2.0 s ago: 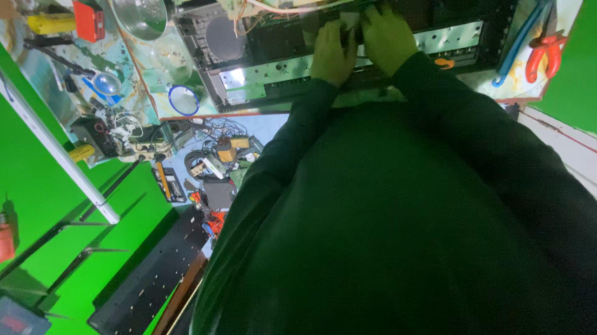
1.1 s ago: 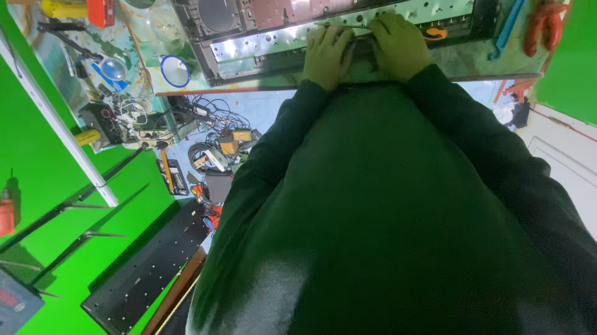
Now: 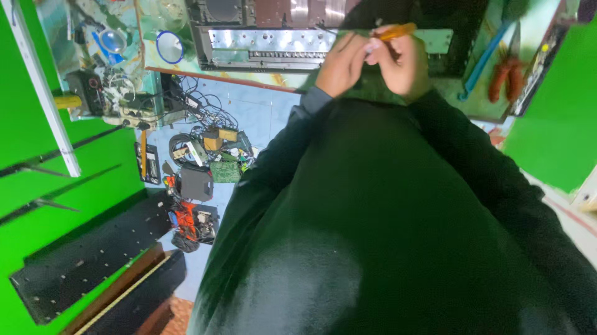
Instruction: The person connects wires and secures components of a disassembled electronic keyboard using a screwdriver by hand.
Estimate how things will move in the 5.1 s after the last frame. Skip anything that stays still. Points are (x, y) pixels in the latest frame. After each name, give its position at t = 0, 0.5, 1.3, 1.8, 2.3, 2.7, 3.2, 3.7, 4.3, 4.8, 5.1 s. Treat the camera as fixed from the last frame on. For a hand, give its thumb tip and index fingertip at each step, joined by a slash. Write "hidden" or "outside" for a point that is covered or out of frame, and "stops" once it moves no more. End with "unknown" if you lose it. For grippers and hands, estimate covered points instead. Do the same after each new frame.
orange-handled screwdriver: (392, 33) (383, 1) (379, 5) (381, 4) stops
left hand: (365, 48)/(369, 39) (346, 27)/outside (347, 25)/outside (345, 22)/outside (346, 25)/outside (346, 22)/outside stops
right hand: (376, 42)/(375, 33) (372, 5)/outside (372, 11)/(371, 1) (373, 8)/(373, 3) (373, 6)/outside (371, 8)/(371, 3) (371, 6)/(371, 2) stops

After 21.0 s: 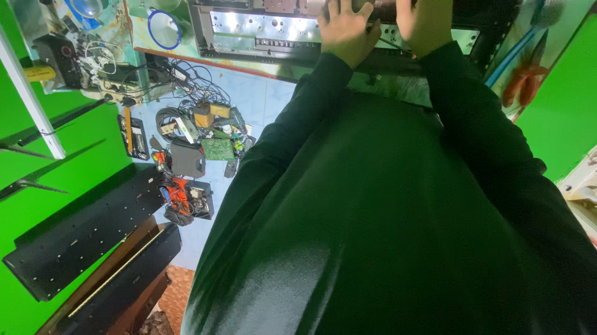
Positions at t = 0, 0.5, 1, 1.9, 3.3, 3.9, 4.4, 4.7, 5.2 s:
orange-handled screwdriver: hidden hidden (409, 18) (408, 25) (409, 26) outside outside stops

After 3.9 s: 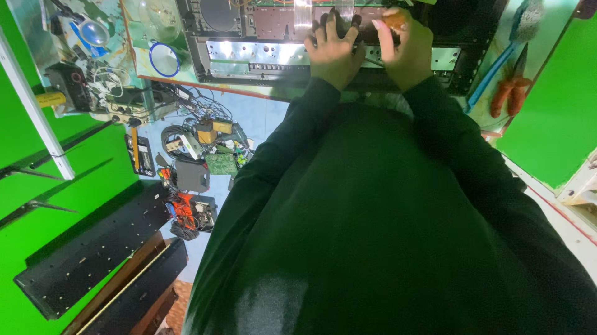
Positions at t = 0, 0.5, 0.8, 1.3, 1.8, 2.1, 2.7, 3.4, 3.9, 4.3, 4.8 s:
orange-handled screwdriver: (393, 20) (381, 11) stops
right hand: (382, 25)/(383, 19) (370, 20)/(375, 9) (371, 20)/(369, 16) (369, 19)/(371, 15) (371, 19)/(371, 19) (369, 19)/(369, 15) (369, 21)/(370, 15) (368, 24)/(373, 11) (372, 20)/(370, 12) stops

